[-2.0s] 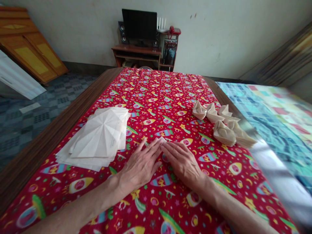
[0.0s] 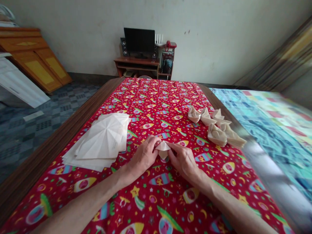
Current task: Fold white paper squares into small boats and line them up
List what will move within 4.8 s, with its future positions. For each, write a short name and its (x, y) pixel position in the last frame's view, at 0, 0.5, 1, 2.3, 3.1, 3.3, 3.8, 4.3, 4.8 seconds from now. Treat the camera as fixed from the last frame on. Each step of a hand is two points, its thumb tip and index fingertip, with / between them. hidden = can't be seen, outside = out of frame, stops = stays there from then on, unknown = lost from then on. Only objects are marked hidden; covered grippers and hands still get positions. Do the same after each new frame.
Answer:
left hand: (158, 146)/(161, 143) (159, 154)/(161, 155) (159, 151)/(158, 153) (159, 150)/(156, 149) (159, 149)/(159, 150) (157, 150)/(159, 152) (156, 148)/(155, 152) (157, 146)/(153, 149) (158, 148)/(152, 148)
right hand: (169, 150)/(165, 148) (170, 156)/(166, 153) (168, 150)/(168, 153) (170, 148)/(171, 153) (168, 151)/(165, 150) (168, 151)/(165, 151) (166, 149)/(166, 152) (165, 147)/(168, 152) (165, 147)/(169, 150)

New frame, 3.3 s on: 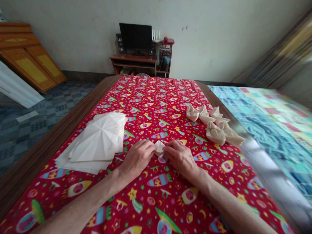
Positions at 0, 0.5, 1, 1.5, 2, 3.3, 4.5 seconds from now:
left hand: (155, 150)/(157, 152) (154, 148)/(153, 152) (155, 146)/(151, 149) (156, 147)/(150, 148) (151, 141)/(151, 145) (150, 153)/(150, 157) (153, 150)/(148, 154)
right hand: (167, 151)/(163, 151) (165, 149)/(164, 151) (164, 146)/(166, 151) (163, 147)/(167, 150) (165, 149)/(167, 151) (163, 153)/(162, 156) (160, 150)/(163, 153)

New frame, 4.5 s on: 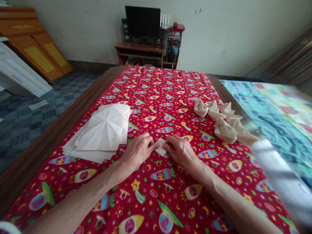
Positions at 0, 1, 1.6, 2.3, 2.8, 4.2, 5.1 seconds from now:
small folded white paper boat: (161, 147) (161, 147) (161, 147) (165, 150) (166, 152) (167, 140) (172, 142)
left hand: (157, 144)/(151, 148) (158, 146)/(153, 146) (155, 142)/(155, 142) (162, 143)/(162, 144) (166, 143)/(167, 144) (157, 133)/(156, 137) (165, 154)/(173, 142)
right hand: (165, 145)/(167, 148) (164, 144)/(167, 149) (168, 145)/(171, 148) (168, 148)/(170, 149) (168, 144)/(167, 148) (180, 137)/(179, 142) (180, 139)/(181, 144)

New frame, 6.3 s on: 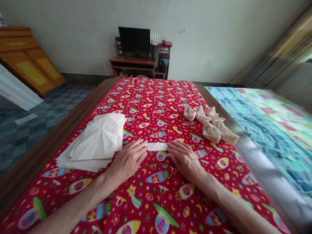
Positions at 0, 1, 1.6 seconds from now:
small folded white paper boat: (157, 147) (159, 144) (162, 152)
left hand: (146, 153)/(151, 147) (158, 137)/(160, 135) (160, 142)/(163, 144)
right hand: (169, 154)/(165, 148) (160, 152)/(162, 150) (164, 149)/(164, 153)

